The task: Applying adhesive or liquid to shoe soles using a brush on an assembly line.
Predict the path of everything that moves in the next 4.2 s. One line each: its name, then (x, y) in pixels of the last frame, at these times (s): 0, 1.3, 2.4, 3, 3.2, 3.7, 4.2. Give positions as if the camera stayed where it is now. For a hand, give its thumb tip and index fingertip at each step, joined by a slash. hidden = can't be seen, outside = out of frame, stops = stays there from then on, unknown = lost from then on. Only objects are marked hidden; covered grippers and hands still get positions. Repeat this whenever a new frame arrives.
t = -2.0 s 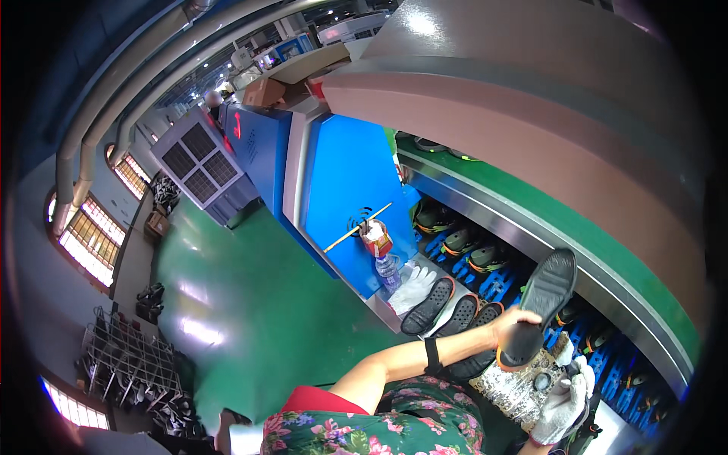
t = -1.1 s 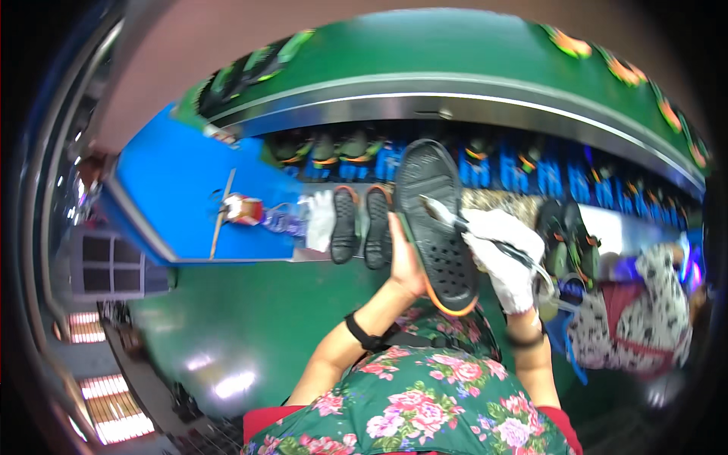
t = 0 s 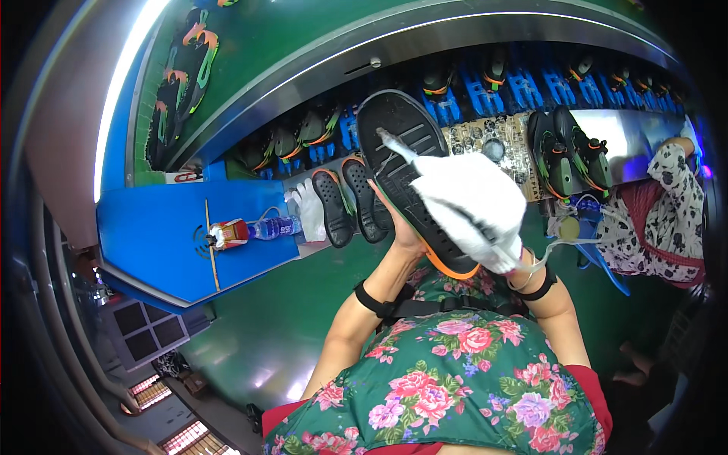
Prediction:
black shoe sole with orange and green trim: (412, 182) (380, 163) (357, 156) (356, 143) (360, 139) (376, 134) (375, 141)
glue brush with feed tube: (425, 173) (423, 208) (438, 226) (447, 225) (447, 230) (439, 230) (454, 231)
left hand: (377, 182)/(436, 166) (330, 173)/(418, 162) (305, 170)/(390, 144) (323, 150)/(396, 142) (319, 144)/(397, 136) (325, 144)/(409, 135) (347, 142)/(412, 142)
right hand: (440, 224)/(426, 205) (430, 238)/(419, 224) (439, 239)/(434, 232) (445, 236)/(442, 225) (445, 245)/(440, 235) (440, 243)/(438, 231) (453, 244)/(450, 232)

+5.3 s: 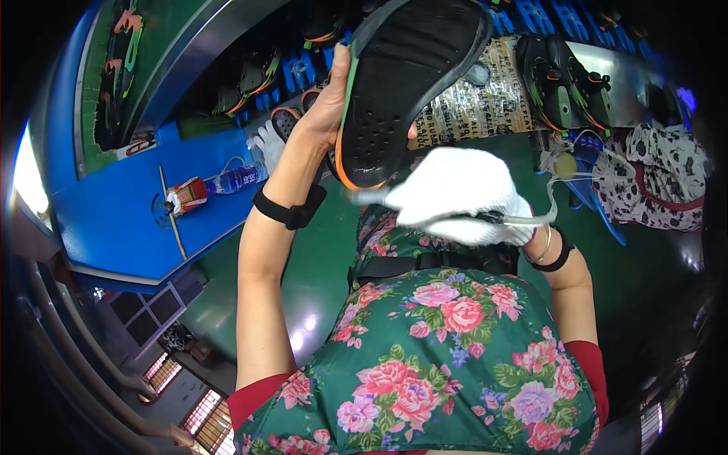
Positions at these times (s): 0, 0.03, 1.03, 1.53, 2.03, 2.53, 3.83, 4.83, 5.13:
black shoe sole with orange and green trim: (398, 82) (399, 82) (386, 119) (389, 107) (381, 106) (345, 79) (340, 72) (383, 64) (383, 90)
glue brush with feed tube: (415, 206) (411, 191) (447, 140) (434, 87) (408, 94) (404, 124) (420, 164) (406, 170) (427, 125)
left hand: (316, 46)/(416, 71) (326, 46)/(419, 78) (345, 122)/(389, 107) (345, 105)/(414, 83) (342, 113)/(403, 90) (305, 92)/(389, 52) (287, 89)/(393, 59) (318, 63)/(382, 62) (338, 94)/(391, 80)
right hand: (416, 221)/(401, 207) (417, 218)/(403, 202) (442, 152)/(428, 137) (433, 122)/(408, 94) (409, 145)/(385, 117) (411, 152)/(396, 119) (419, 188)/(403, 179) (415, 190)/(404, 181) (432, 137)/(420, 124)

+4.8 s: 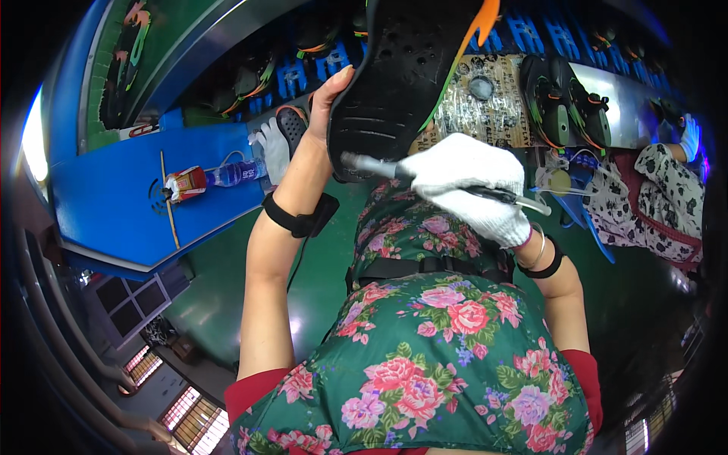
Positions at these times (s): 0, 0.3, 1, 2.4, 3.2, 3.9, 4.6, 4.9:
black shoe sole with orange and green trim: (400, 74) (398, 99) (146, 89) hidden hidden hidden hidden hidden
black shoe sole with orange and green trim: hidden hidden hidden (352, 73) (434, 135) (429, 139) (397, 120) (385, 110)
glue brush with feed tube: (419, 175) (442, 135) (438, 121) (492, 120) (470, 104) (443, 135) (429, 150) (424, 171)
left hand: (340, 65)/(398, 72) (355, 98)/(406, 90) (138, 100)/(167, 45) (343, 82)/(367, 74) (369, 116)/(451, 107) (366, 121)/(447, 118) (347, 124)/(408, 110) (338, 113)/(422, 110)
right hand: (425, 195)/(417, 185) (444, 147)/(435, 134) (439, 127)/(433, 110) (508, 135)/(495, 107) (470, 140)/(465, 111) (461, 154)/(445, 126) (441, 179)/(426, 155) (428, 190)/(413, 175)

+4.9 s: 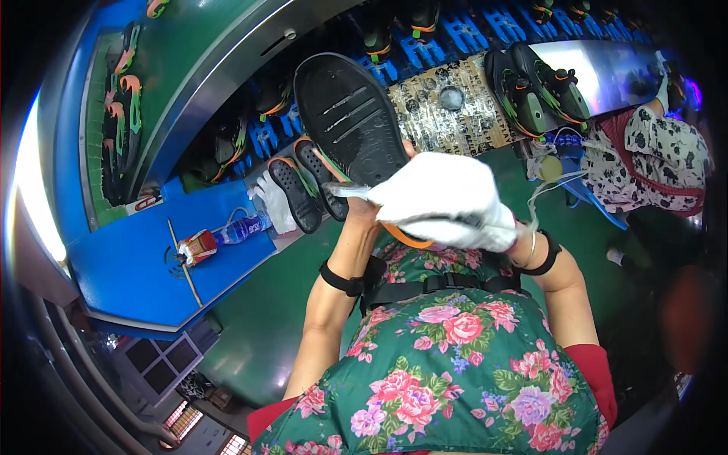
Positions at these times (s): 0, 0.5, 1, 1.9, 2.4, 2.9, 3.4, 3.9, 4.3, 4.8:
black shoe sole with orange and green trim: (359, 146) (343, 135) (319, 132) (293, 120) (299, 115) (317, 98) (342, 95) (389, 105) (376, 119) (377, 145)
glue brush with feed tube: (396, 202) (401, 189) (402, 192) (410, 197) (406, 202) (401, 190) (435, 196) (429, 202) (433, 202) (437, 174)
left hand: (318, 157)/(393, 137) (291, 152)/(390, 133) (264, 159)/(355, 120) (260, 133)/(340, 106) (246, 147)/(338, 97) (251, 141)/(356, 88) (268, 116)/(383, 87) (297, 84)/(408, 86) (323, 88)/(396, 99) (356, 163)/(380, 146)
right hand: (405, 218)/(385, 210) (403, 220)/(384, 209) (413, 211)/(399, 199) (414, 209)/(405, 200) (408, 224)/(396, 212) (411, 210)/(405, 193) (439, 205)/(436, 196) (425, 224)/(407, 216) (425, 220)/(414, 208) (428, 188)/(416, 177)

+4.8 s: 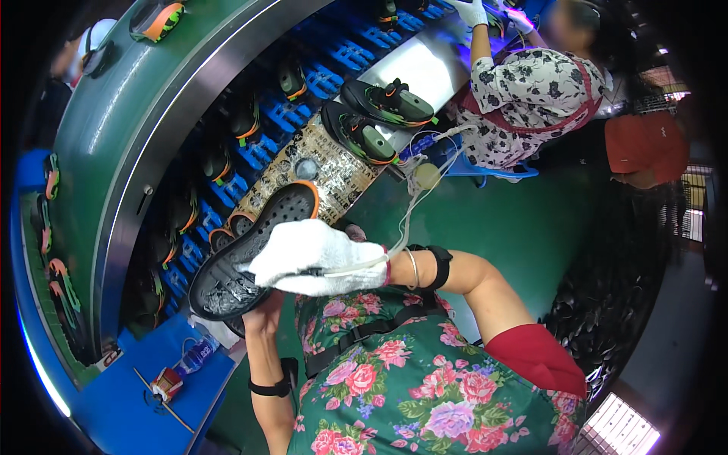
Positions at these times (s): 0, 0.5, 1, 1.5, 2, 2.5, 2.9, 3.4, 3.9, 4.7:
black shoe sole with orange and green trim: (253, 253) (253, 249) (262, 248) (229, 240) (204, 241) (188, 247) (194, 244) (218, 235) (240, 214) (105, 314)
glue brush with feed tube: (284, 271) (275, 253) (248, 259) (253, 264) (251, 261) (271, 288) (270, 288) (292, 323) (276, 297) (261, 230)
left hand: (243, 277)/(257, 251) (222, 274)/(248, 232) (238, 262)/(269, 231) (218, 256)/(256, 210) (189, 256)/(213, 202) (172, 269)/(192, 207) (171, 271)/(214, 209) (179, 260)/(231, 211) (197, 236)/(236, 212) (101, 365)/(100, 288)
right hand: (282, 286)/(268, 283) (284, 270)/(265, 258) (269, 276)/(242, 266) (276, 285)/(242, 263) (269, 280)/(244, 268) (279, 302)/(264, 297) (285, 302)/(267, 305) (306, 333)/(287, 335) (291, 311)/(278, 312) (270, 235)/(253, 224)

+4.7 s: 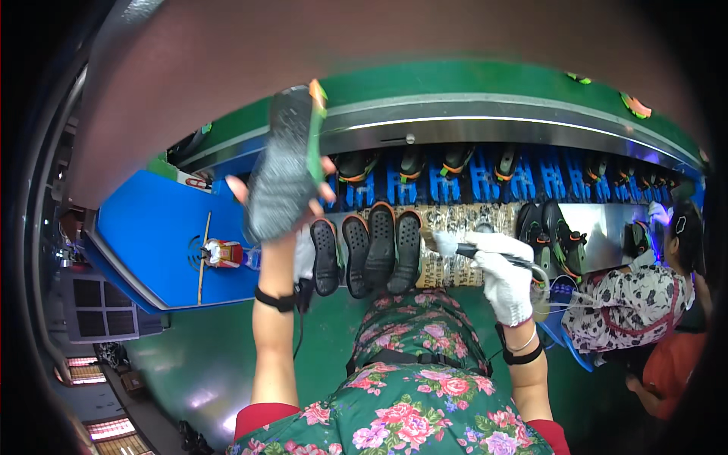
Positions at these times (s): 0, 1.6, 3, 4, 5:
black shoe sole with orange and green trim: hidden (434, 229) (417, 250) (405, 235) (391, 219)
glue brush with feed tube: (478, 251) (483, 238) (439, 274) (434, 300) (443, 295)
left hand: (223, 181)/(310, 144) (424, 245)/(443, 239) (375, 249)/(428, 246) (363, 231)/(440, 248) (327, 225)/(418, 212)
right hand: (480, 260)/(476, 243) (487, 253)/(484, 241) (441, 288)/(433, 270) (432, 314)/(427, 300) (442, 311)/(442, 301)

